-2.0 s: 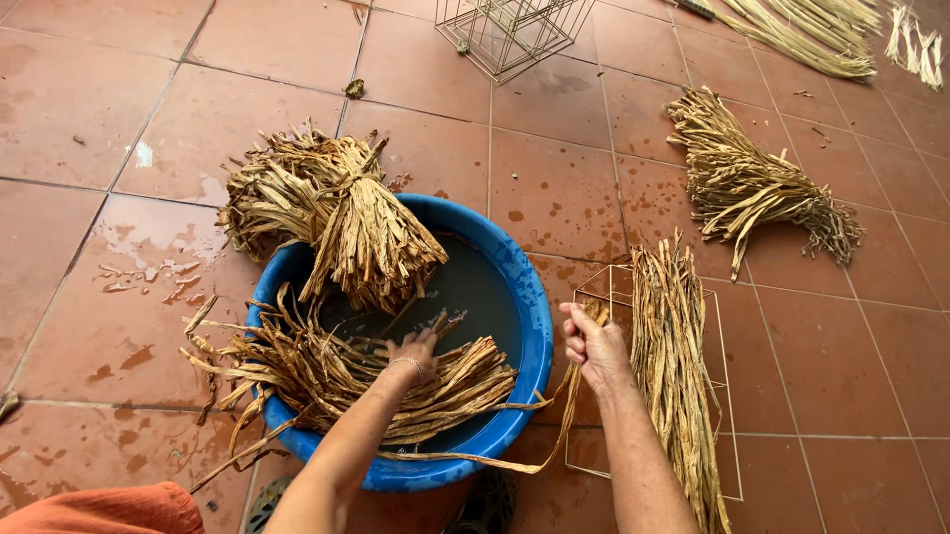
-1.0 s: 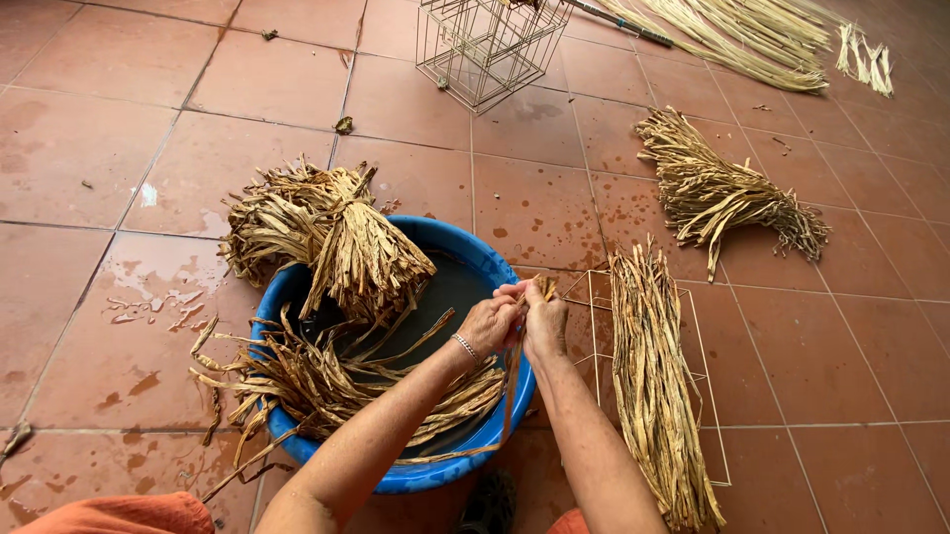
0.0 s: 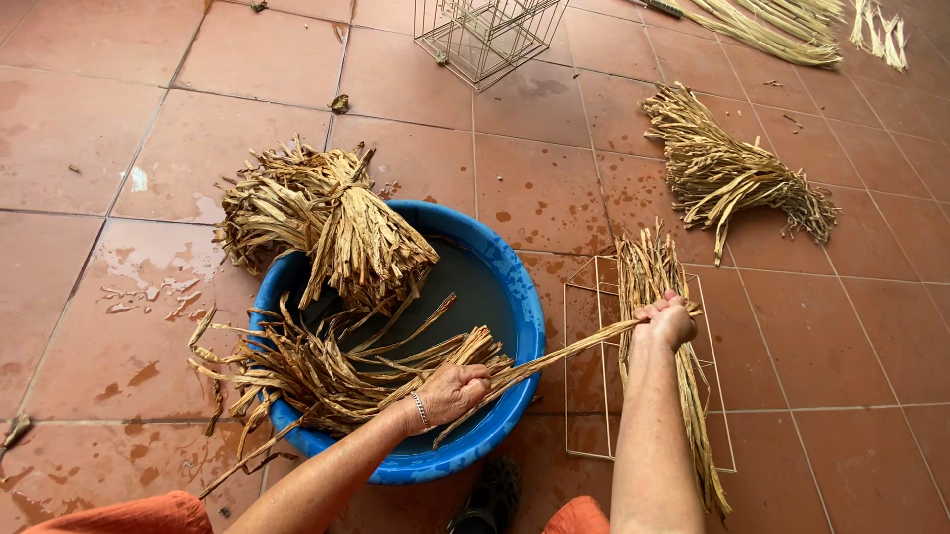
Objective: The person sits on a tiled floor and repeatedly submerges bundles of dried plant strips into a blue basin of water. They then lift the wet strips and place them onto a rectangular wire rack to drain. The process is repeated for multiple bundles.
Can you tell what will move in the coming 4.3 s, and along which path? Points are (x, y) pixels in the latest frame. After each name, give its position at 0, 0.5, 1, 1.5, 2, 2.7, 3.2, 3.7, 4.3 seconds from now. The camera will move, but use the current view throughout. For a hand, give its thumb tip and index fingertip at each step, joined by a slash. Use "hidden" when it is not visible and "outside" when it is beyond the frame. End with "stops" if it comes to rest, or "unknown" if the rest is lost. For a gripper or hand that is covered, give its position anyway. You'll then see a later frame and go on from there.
handful of wet plant strips: (586, 343) (604, 361) (630, 375) (630, 363) (562, 371) (527, 331) (571, 322) (582, 339) (627, 363)
left hand: (482, 381)/(475, 396) (442, 399)/(436, 410) (397, 401)/(394, 412) (437, 337)/(441, 321) (478, 317)/(483, 308) (542, 274)/(540, 283) (544, 338)/(547, 349) (505, 380)/(497, 391) (455, 414)/(445, 425)
right hand: (676, 301)/(670, 294) (730, 337)/(727, 324) (764, 358)/(762, 347) (723, 274)/(700, 278) (549, 303)/(542, 305) (557, 255)/(534, 259) (641, 266)/(628, 265) (674, 291)/(664, 288) (749, 341)/(737, 328)

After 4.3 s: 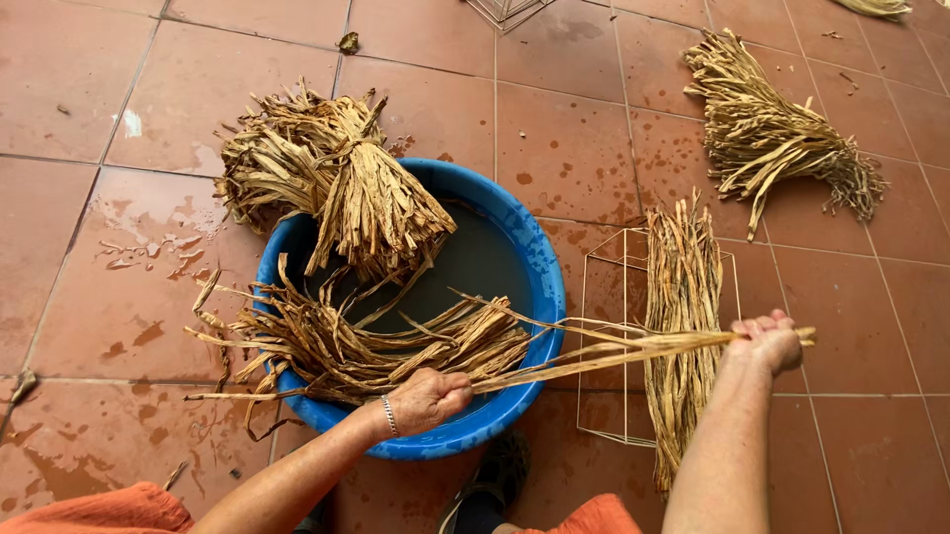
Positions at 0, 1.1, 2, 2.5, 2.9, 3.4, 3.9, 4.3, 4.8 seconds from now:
handful of wet plant strips: (653, 347) (655, 344) (568, 310) (539, 304) (573, 274) (614, 298) (660, 330) (694, 355) (689, 362)
left hand: (468, 393)/(458, 404) (414, 313)/(409, 290) (525, 308)/(526, 300) (546, 254)/(550, 257) (540, 298)/(539, 307) (497, 355)/(490, 361) (459, 389)/(458, 384) (408, 392)/(405, 387) (428, 323)/(424, 320)
right hand: (785, 328)/(774, 313) (757, 284)/(726, 284) (568, 247)/(559, 246) (569, 218)/(546, 226) (639, 206)/(622, 208) (737, 245)/(725, 244) (801, 299)/(791, 295) (859, 356)/(854, 347) (827, 300)/(812, 304)

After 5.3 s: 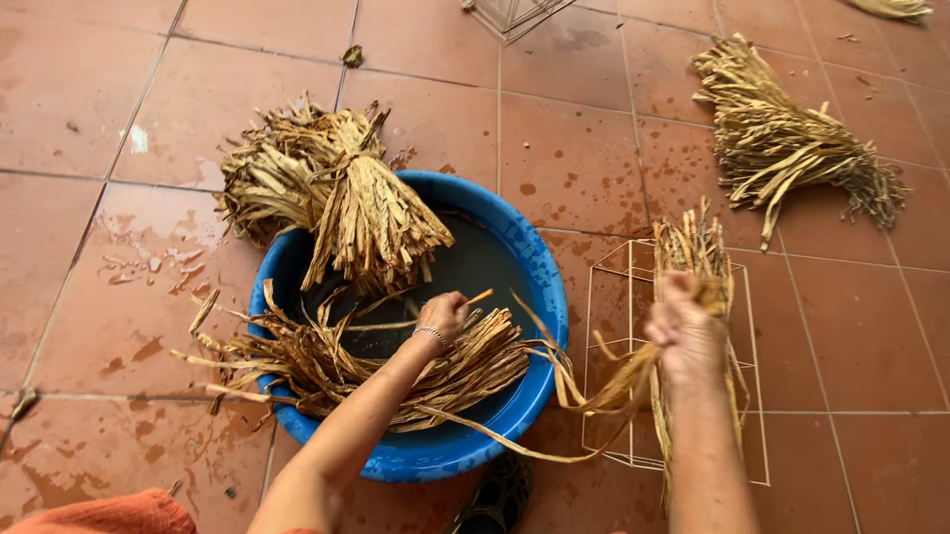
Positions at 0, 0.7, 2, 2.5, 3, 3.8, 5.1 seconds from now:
handful of wet plant strips: (635, 371) (554, 319) (654, 349) (691, 380) (677, 364) (542, 318) (606, 327)
left hand: (467, 304)/(465, 305) (548, 262)/(553, 282) (456, 400)/(450, 413) (380, 398)/(387, 400) (471, 334)/(474, 324) (541, 255)/(545, 257) (534, 373)/(537, 361)
right hand: (667, 282)/(669, 282) (562, 240)/(546, 244) (798, 319)/(784, 314) (843, 334)/(829, 332) (760, 289)/(742, 293) (550, 237)/(530, 238) unknown

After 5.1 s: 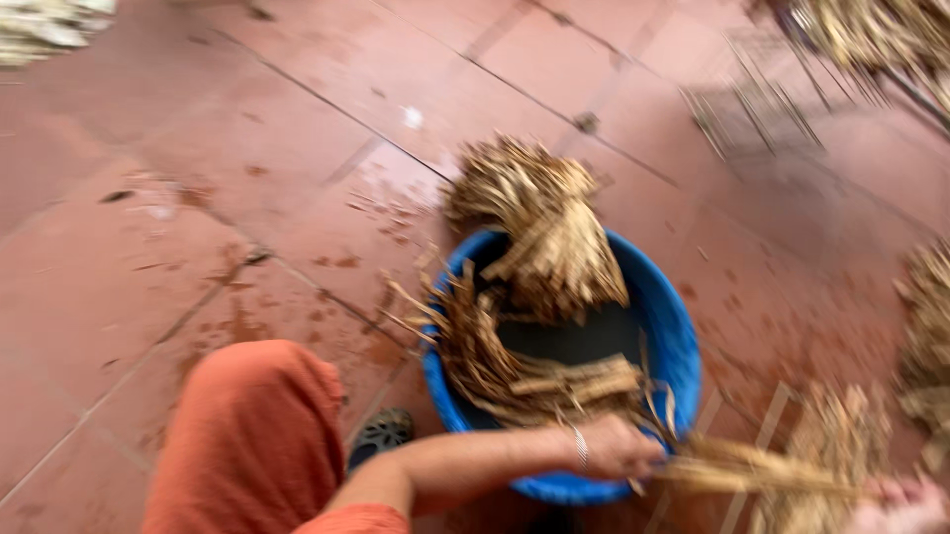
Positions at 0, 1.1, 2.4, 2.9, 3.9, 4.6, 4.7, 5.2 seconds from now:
handful of wet plant strips: (742, 472) outside (690, 449) (687, 429) (719, 429) (736, 483) (751, 499) outside
left hand: (645, 471)/(651, 462) (499, 454)/(504, 450) (673, 399)/(672, 420) (728, 378)/(725, 382) (691, 436)/(694, 449) (620, 483)/(611, 493) (611, 488)/(599, 495) (576, 498)/(562, 502)

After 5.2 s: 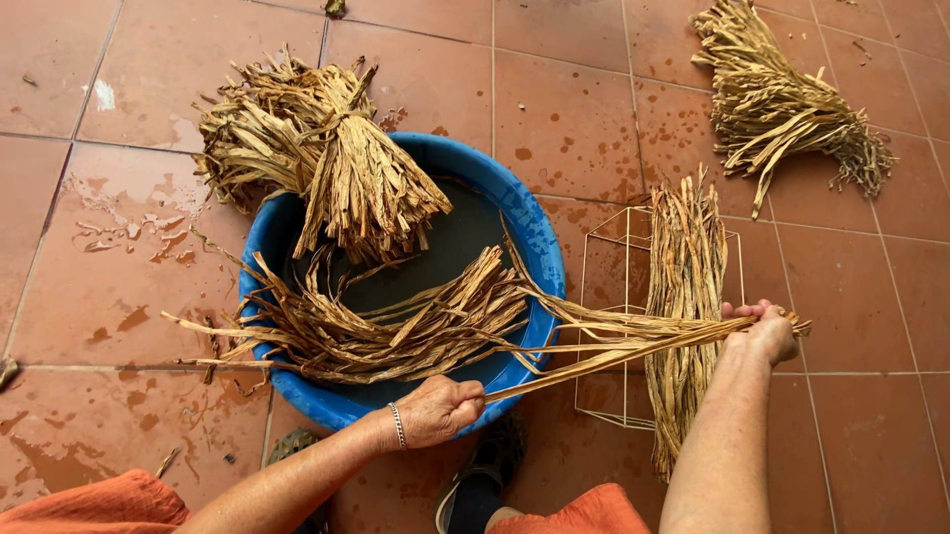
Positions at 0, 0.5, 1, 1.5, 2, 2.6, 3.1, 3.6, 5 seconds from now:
handful of wet plant strips: (653, 335) (672, 359) (669, 351) (605, 327) (543, 337) (503, 315) (525, 276) (582, 257) (678, 359)
left hand: (478, 401)/(469, 411) (435, 404)/(429, 414) (426, 385)/(416, 394) (426, 317)/(417, 318) (415, 287)/(412, 284) (459, 296)/(455, 293) (535, 217)/(535, 216) (549, 277)/(546, 286) (426, 393)/(418, 393)
right hand: (776, 314)/(767, 307) (814, 359)/(816, 349) (795, 324)/(789, 316) (674, 266)/(663, 262) (564, 272)/(562, 283) (500, 255)/(493, 251) (557, 195)/(533, 198) (647, 185)/(632, 190) (843, 335)/(832, 336)

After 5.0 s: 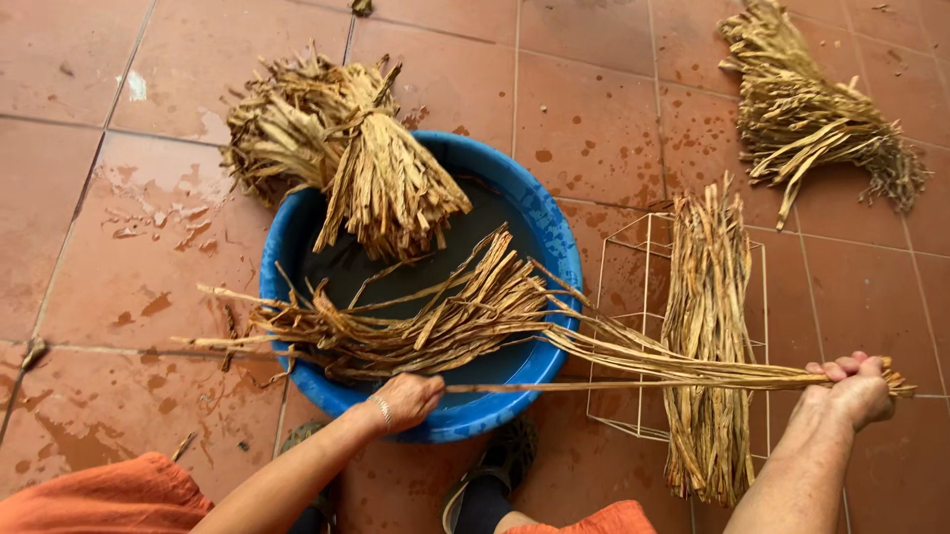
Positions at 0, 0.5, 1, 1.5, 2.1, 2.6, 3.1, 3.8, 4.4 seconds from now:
handful of wet plant strips: (698, 372) (626, 343) (579, 353) (537, 344) (567, 324) (532, 328) (553, 329) (493, 289) (545, 307)
left hand: (438, 393)/(429, 393) (440, 312)/(438, 311) (461, 258)/(463, 258) (504, 346)/(507, 345) (488, 292)/(494, 296) (462, 294)/(464, 289) (457, 279)/(466, 282) (458, 286)/(475, 277) (455, 281)/(455, 279)
right hand: (874, 357)/(863, 357) (715, 278)/(691, 284) (605, 281)/(592, 284) (551, 270)/(540, 268) (593, 235)/(596, 232) (584, 234)/(585, 220) (598, 229)/(609, 222) (462, 292)/(474, 283) (523, 252)/(525, 260)

